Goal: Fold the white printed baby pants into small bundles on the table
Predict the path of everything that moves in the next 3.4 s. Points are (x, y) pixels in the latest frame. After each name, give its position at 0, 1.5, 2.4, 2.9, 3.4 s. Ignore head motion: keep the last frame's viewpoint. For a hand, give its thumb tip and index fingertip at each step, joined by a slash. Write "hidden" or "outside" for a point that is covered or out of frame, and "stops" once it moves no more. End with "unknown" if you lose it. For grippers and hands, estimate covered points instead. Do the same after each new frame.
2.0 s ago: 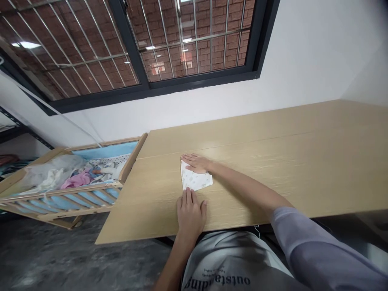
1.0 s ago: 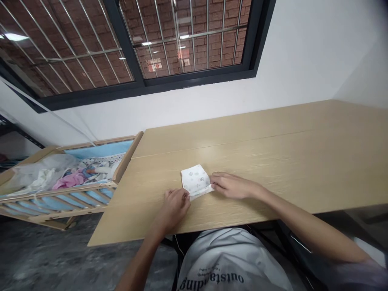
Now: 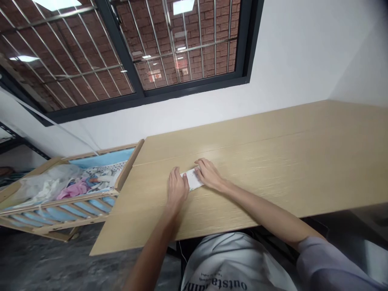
white printed baby pants: (193, 179) (191, 167) (200, 183) (196, 180) (199, 182)
left hand: (184, 175)/(181, 168) (184, 170)/(184, 166) (205, 197)/(195, 186) (214, 208)/(204, 196) (197, 193)/(193, 190)
right hand: (197, 169)/(194, 163) (200, 164)/(197, 154) (192, 176)/(186, 165) (197, 192)/(187, 184) (199, 161)/(196, 155)

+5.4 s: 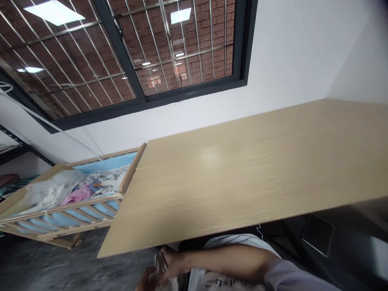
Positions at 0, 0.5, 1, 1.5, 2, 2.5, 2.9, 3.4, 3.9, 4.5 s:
white printed baby pants: (162, 271) (147, 285) (188, 207) (200, 180) (200, 179) (198, 181) (198, 183) (192, 187) (186, 197) (184, 193)
right hand: (159, 288)/(154, 266) (173, 282)/(168, 283) (205, 174)/(200, 166) (209, 152)/(207, 153) (208, 154)/(206, 150) (207, 151)/(208, 150) (208, 157)/(209, 157) (197, 151)/(197, 150) (176, 163)/(175, 160) (172, 202)/(164, 194)

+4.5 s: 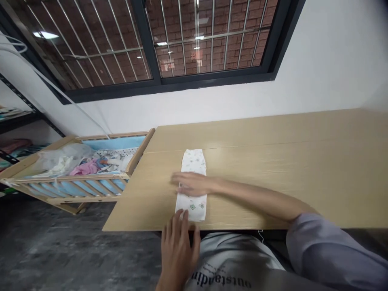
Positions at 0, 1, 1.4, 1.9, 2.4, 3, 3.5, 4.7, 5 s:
white printed baby pants: (192, 184) (192, 186) (193, 184) (205, 196) (200, 175) (199, 172) (199, 172) (202, 177) (206, 181)
left hand: (192, 228)/(187, 214) (195, 233)/(191, 215) (187, 229)/(190, 218) (191, 242)/(203, 230) (190, 157)/(192, 158) (203, 188)/(196, 178) (200, 200)/(195, 189) (191, 194)/(193, 197) (192, 188)/(195, 189)
right hand: (178, 191)/(171, 181) (187, 162)/(183, 155) (202, 224)/(198, 215) (227, 232)/(214, 231) (204, 157)/(202, 156) (195, 168)/(190, 159) (190, 180)/(183, 171) (219, 191)/(216, 192) (219, 182)/(219, 188)

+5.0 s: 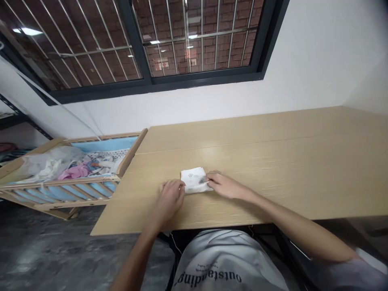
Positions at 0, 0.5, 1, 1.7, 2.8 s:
white printed baby pants: (195, 180) (194, 176) (192, 171) (193, 174) (197, 178)
left hand: (182, 187)/(185, 189) (180, 170)/(180, 171) (198, 175)/(191, 164) (185, 186)/(188, 179) (192, 187)/(185, 186)
right hand: (209, 181)/(208, 186) (202, 165)/(201, 164) (195, 182)/(189, 165) (200, 187)/(197, 168) (195, 168)/(194, 163)

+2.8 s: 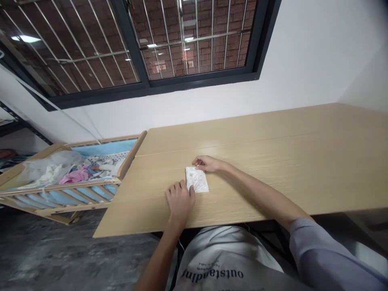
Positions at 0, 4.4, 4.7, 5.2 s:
white printed baby pants: (197, 179) (160, 216) (197, 188) (197, 176)
left hand: (192, 189)/(186, 188) (110, 186)/(104, 178) (157, 153)/(155, 151) (177, 151)/(176, 152)
right hand: (195, 169)/(193, 165) (195, 190)/(188, 180) (217, 148)/(213, 146) (211, 148)/(208, 149)

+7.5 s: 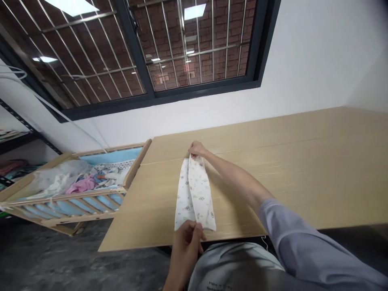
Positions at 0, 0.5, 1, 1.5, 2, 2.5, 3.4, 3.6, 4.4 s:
white printed baby pants: (195, 194) (192, 197) (192, 197) (191, 192) (193, 194) (191, 194) (203, 191) (201, 184) (198, 180)
left hand: (201, 222)/(202, 236) (183, 224)/(181, 238) (182, 232)/(180, 238) (200, 250)/(197, 231) (202, 249)/(199, 229) (187, 235)/(189, 225) (191, 212)/(198, 202) (187, 169)/(189, 169) (207, 208)/(201, 197)
right hand: (190, 154)/(189, 153) (182, 163)/(183, 163) (176, 161)/(178, 157) (188, 230)/(174, 216) (188, 172)/(183, 164) (193, 189)/(189, 187) (217, 199)/(210, 196) (204, 168)/(202, 165) (191, 190)/(182, 181)

